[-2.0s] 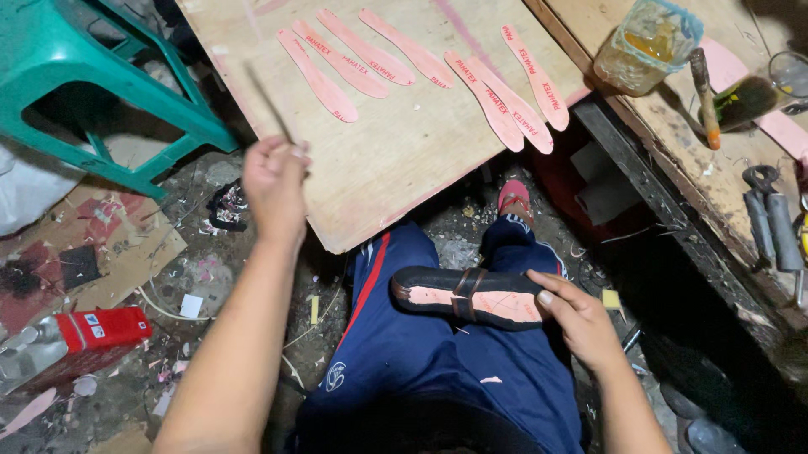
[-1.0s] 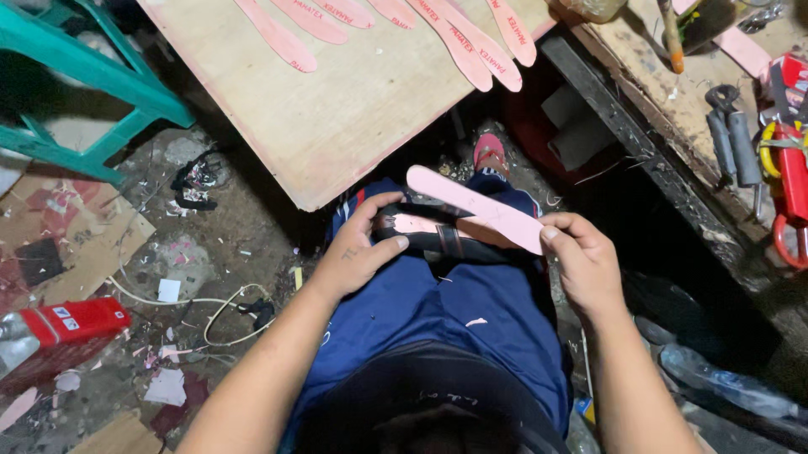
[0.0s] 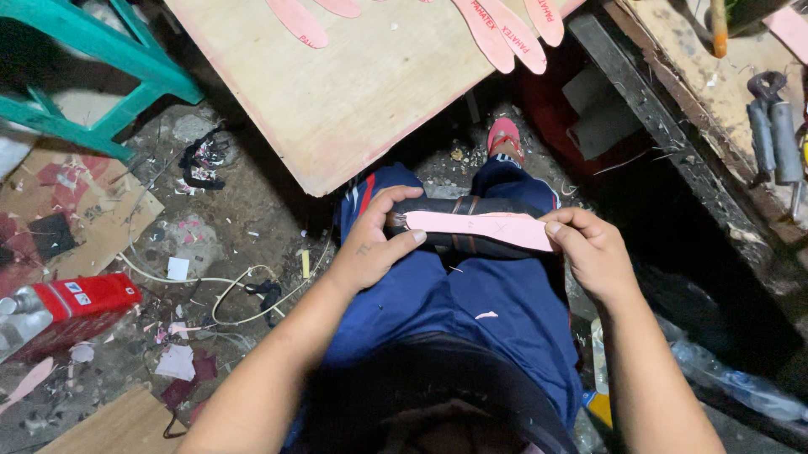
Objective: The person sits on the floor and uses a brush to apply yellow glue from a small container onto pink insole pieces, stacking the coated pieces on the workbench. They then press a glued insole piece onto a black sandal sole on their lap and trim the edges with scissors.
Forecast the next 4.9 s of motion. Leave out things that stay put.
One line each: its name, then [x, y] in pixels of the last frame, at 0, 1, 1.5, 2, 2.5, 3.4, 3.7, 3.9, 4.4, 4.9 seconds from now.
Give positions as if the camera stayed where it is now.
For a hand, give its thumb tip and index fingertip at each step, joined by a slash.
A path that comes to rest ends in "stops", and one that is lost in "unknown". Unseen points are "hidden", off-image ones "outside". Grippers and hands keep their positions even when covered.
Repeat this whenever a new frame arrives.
pink insole piece with pen marks: [477, 226] [482, 227] [482, 229] [480, 240] [486, 239] [482, 231] [487, 230] [491, 225] [490, 252] [487, 251]
black sandal on a shoe last: [470, 230] [478, 225] [478, 226] [479, 233] [484, 231] [478, 229] [485, 227] [490, 226] [493, 240] [490, 239]
left hand: [422, 239]/[418, 194] [422, 223]/[420, 198] [423, 226]/[424, 200] [417, 239]/[420, 213] [421, 240]/[422, 215] [428, 238]/[424, 202] [433, 240]/[429, 198] [452, 246]/[441, 193] [453, 268]/[450, 219] [453, 266]/[447, 219]
right hand: [552, 228]/[541, 227] [573, 230]/[569, 228] [558, 240]/[559, 241] [565, 260]/[562, 251] [567, 253]/[566, 246] [568, 249]/[564, 239] [571, 254]/[564, 233] [570, 251]/[564, 230] [556, 266]/[561, 258] [554, 261]/[561, 258]

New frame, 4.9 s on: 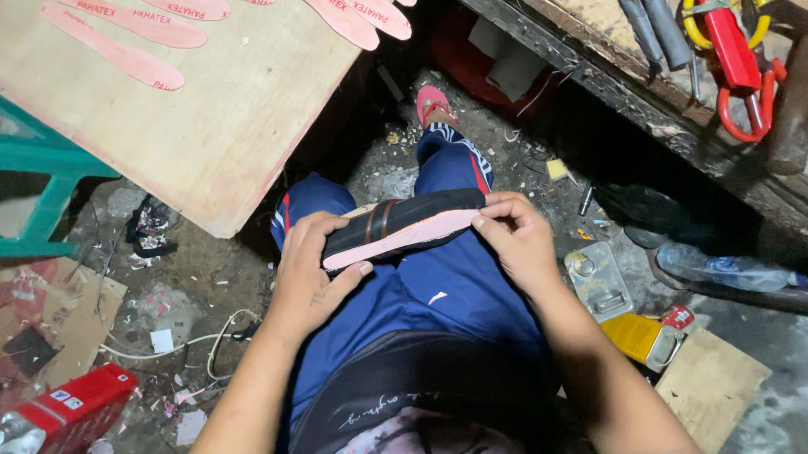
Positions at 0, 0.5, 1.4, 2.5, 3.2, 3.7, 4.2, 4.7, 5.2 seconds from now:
pink insole piece with pen marks: [401, 238] [403, 244] [349, 184] [261, 196] [301, 137] [318, 141] [307, 121] [282, 162] [303, 145]
black sandal on a shoe last: [399, 227] [398, 229] [412, 216] [407, 228] stops
yellow-handled scissors: [722, 18] [722, 18] [722, 18] [722, 18] outside outside [500, 192] [391, 246] [428, 251]
red-handled knife: [728, 40] [728, 40] [728, 40] outside outside outside outside hidden hidden
left hand: [366, 268]/[342, 224] [362, 266]/[342, 225] [370, 243]/[374, 219] [336, 242]/[344, 230] [353, 210]/[355, 193] [358, 216]/[362, 203] [366, 199]/[381, 166] [323, 191]/[346, 169] [356, 188]/[361, 169]
right hand: [477, 223]/[484, 218] [483, 236]/[489, 231] [442, 237]/[440, 234] [806, 66]/outside outside outside [528, 209]/[478, 203] [460, 219]/[389, 250] [432, 265]/[421, 254]

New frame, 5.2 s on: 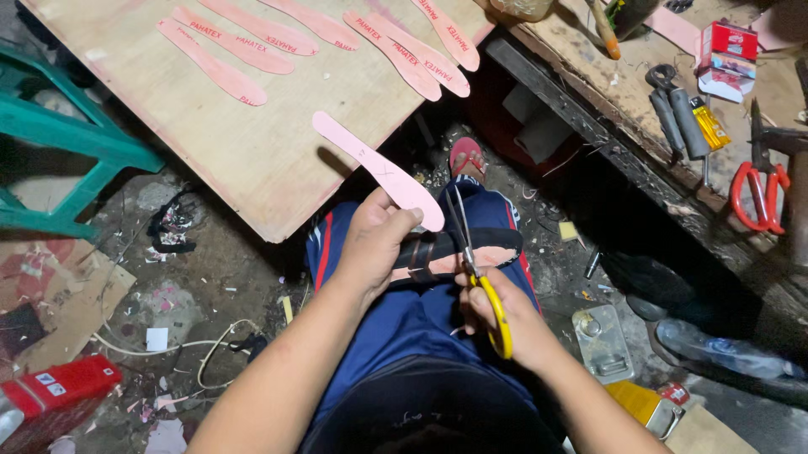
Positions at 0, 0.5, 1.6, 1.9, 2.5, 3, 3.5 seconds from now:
pink insole piece with pen marks: [380, 169] [377, 184] [377, 185] [380, 182] [383, 182] [395, 183] [401, 208]
yellow-handled scissors: [477, 277] [466, 283] [469, 289] [473, 289] [551, 200] [715, 116] [719, 129]
left hand: [419, 213]/[425, 198] [427, 220]/[432, 211] [424, 224]/[431, 214] [423, 223]/[432, 214] [421, 225]/[432, 214] [436, 235]/[440, 222] [449, 251]/[446, 229]
right hand: [472, 293]/[459, 283] [460, 295]/[445, 279] [464, 304]/[454, 295] [465, 304]/[457, 297] [549, 228]/[565, 217] [718, 117]/[730, 109] [478, 251]/[480, 245]

